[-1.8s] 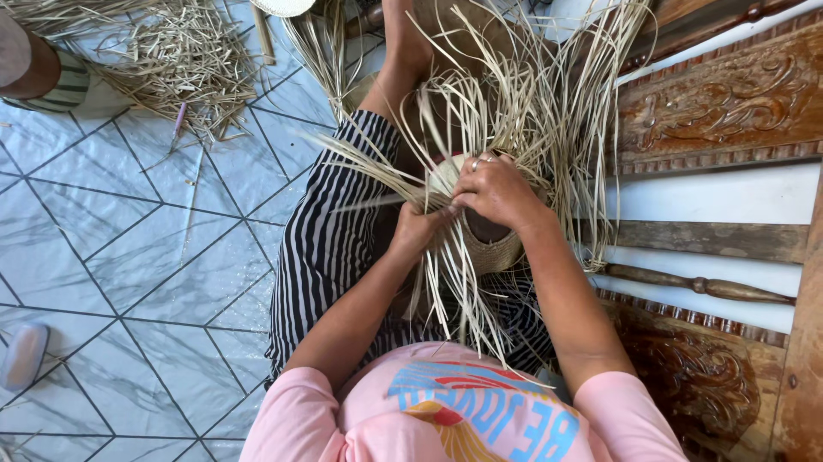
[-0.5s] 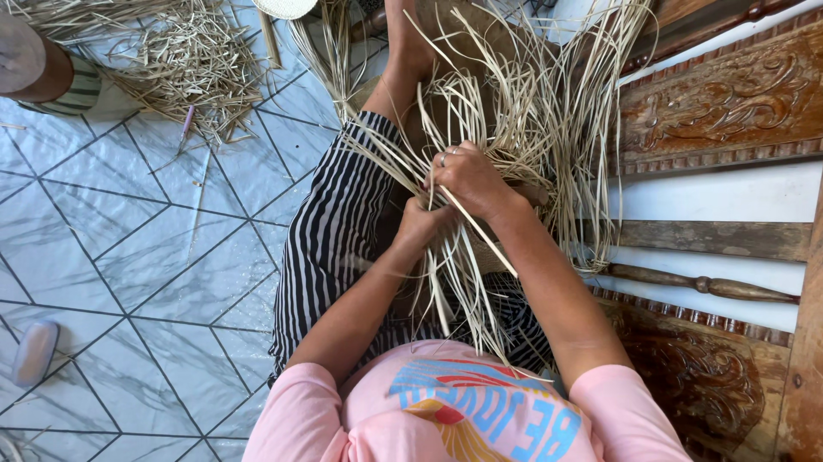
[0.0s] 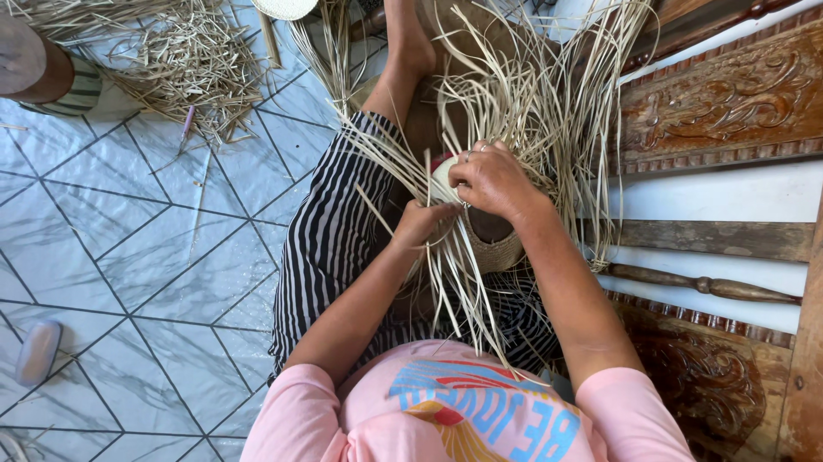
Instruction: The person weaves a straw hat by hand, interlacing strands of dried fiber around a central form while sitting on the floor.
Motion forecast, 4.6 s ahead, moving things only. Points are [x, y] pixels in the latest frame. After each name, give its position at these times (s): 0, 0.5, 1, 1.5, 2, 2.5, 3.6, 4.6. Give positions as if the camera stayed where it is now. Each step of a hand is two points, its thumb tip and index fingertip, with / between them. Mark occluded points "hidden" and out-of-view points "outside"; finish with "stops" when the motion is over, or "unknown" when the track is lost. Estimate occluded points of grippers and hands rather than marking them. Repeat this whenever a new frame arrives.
left hand: [462, 206]/[456, 211] [463, 203]/[457, 200] [463, 204]/[455, 197] [458, 205]/[450, 200] [474, 208]/[462, 206] [427, 195]/[431, 212] [476, 252]/[479, 224] [473, 252]/[481, 231]
right hand: [458, 191]/[456, 186] [458, 193]/[454, 181] [453, 195]/[462, 192] [464, 201]/[470, 200] [434, 250]/[414, 254] [454, 294]/[454, 300] [481, 202]/[485, 189] [476, 188]/[476, 186]

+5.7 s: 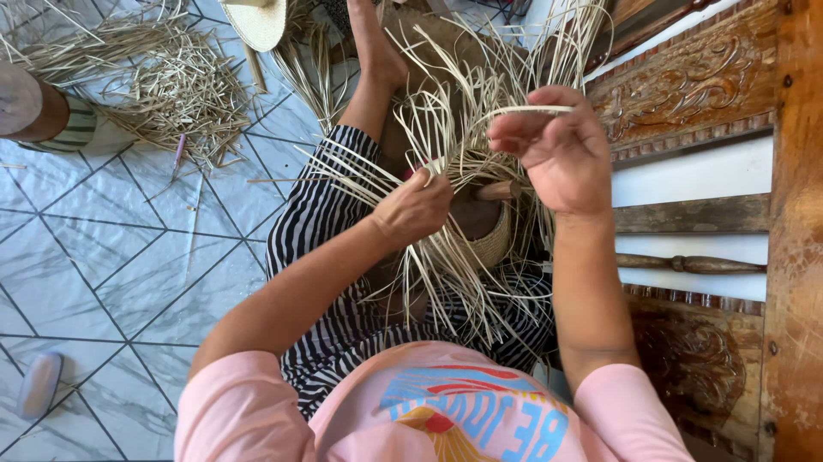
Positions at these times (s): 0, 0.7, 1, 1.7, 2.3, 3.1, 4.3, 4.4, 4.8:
left hand: [436, 197]/[439, 201] [406, 49]/outside [355, 20]/[377, 21] unknown
right hand: [558, 124]/[534, 100] [440, 203]/[445, 201] [437, 201]/[438, 198] [456, 192]/[459, 190] [455, 213]/[451, 206] [450, 196]/[448, 193] [435, 206]/[439, 196] [439, 208]/[445, 201] [354, 294]/[357, 301]

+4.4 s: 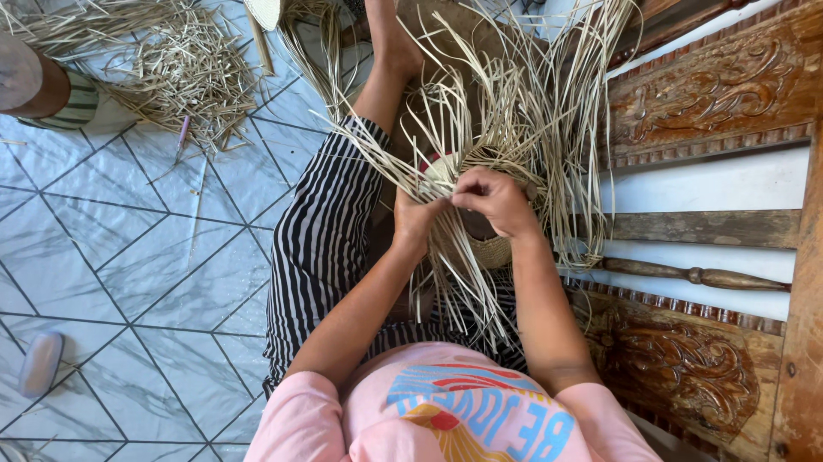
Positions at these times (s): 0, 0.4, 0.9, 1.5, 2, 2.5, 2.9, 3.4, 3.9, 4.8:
left hand: [451, 199]/[419, 175] [447, 195]/[416, 173] [448, 206]/[424, 177] [443, 206]/[426, 179] [401, 260]/[396, 267] [440, 190]/[444, 187] [356, 122]/[362, 123] [392, 189]/[392, 105] [352, 166]/[362, 159] [393, 261]/[377, 265]
right hand: [448, 206]/[456, 199] [359, 295]/[363, 302] [436, 195]/[436, 193] [470, 146]/[474, 143] [440, 207]/[439, 202] [444, 200]/[446, 199] [440, 194]/[441, 196] [434, 200]/[437, 201] [433, 196]/[435, 195] [424, 217]/[428, 214]

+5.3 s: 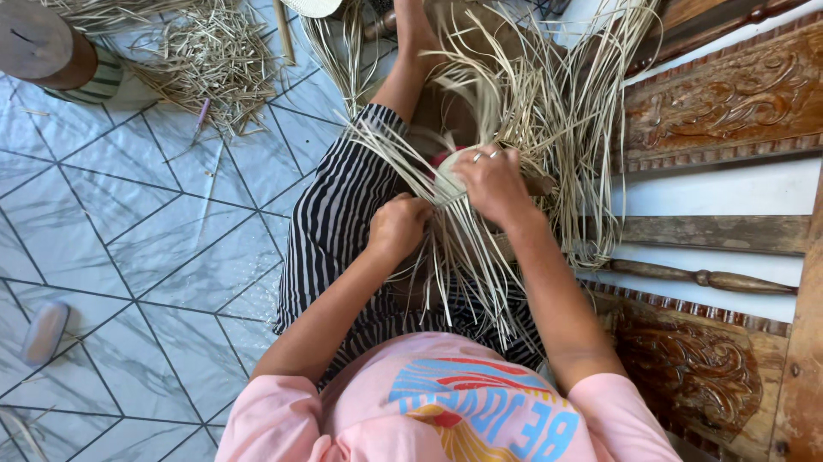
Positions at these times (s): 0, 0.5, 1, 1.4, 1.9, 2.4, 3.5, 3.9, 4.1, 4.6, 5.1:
right hand: [456, 179]/[454, 176] [489, 223]/[457, 191] [430, 171]/[443, 171] [439, 146]/[441, 153] [576, 227]/[509, 219] [461, 191]/[444, 177] [458, 168]/[466, 171] [497, 116]/[514, 102] outside [469, 207]/[449, 198] [446, 222]/[442, 211]

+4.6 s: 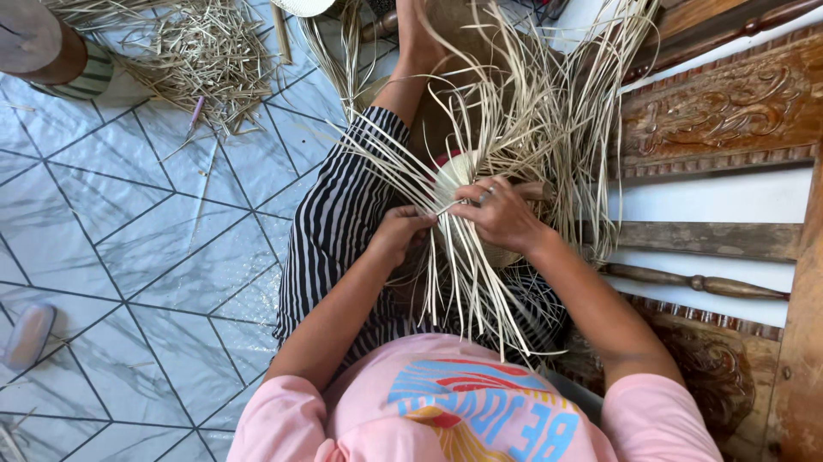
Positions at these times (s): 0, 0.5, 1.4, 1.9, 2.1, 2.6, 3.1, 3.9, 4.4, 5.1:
right hand: [472, 210]/[452, 201] [448, 224]/[445, 214] [431, 225]/[441, 218] [426, 217]/[432, 216] [424, 218]/[429, 213] [444, 223]/[439, 227] [432, 213]/[436, 210] [465, 200]/[464, 195] [451, 224]/[449, 222] [443, 227]/[442, 221]

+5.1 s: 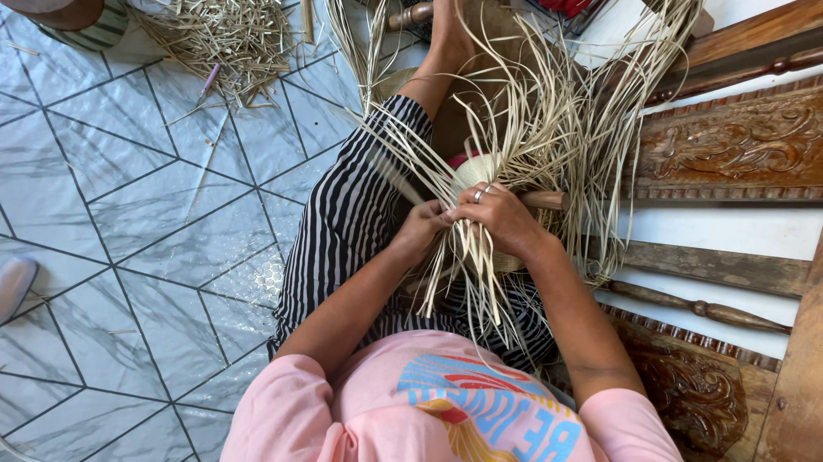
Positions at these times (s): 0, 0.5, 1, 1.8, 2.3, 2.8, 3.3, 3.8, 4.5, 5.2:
left hand: [458, 213]/[450, 217] [458, 218]/[456, 210] [465, 213]/[461, 212] [465, 213]/[462, 208] [463, 213]/[458, 204] [466, 216]/[459, 210] [474, 218]/[470, 220] [476, 217]/[472, 206] [471, 211]/[471, 206] [473, 206]/[472, 202]
right hand: [458, 225]/[458, 218] [454, 217]/[452, 210] [467, 223]/[464, 218] [445, 188]/[446, 189] [449, 208]/[453, 201] [450, 207]/[455, 204] [453, 201]/[448, 196] [449, 200]/[459, 196] [467, 197]/[463, 197] [482, 202]/[480, 201]

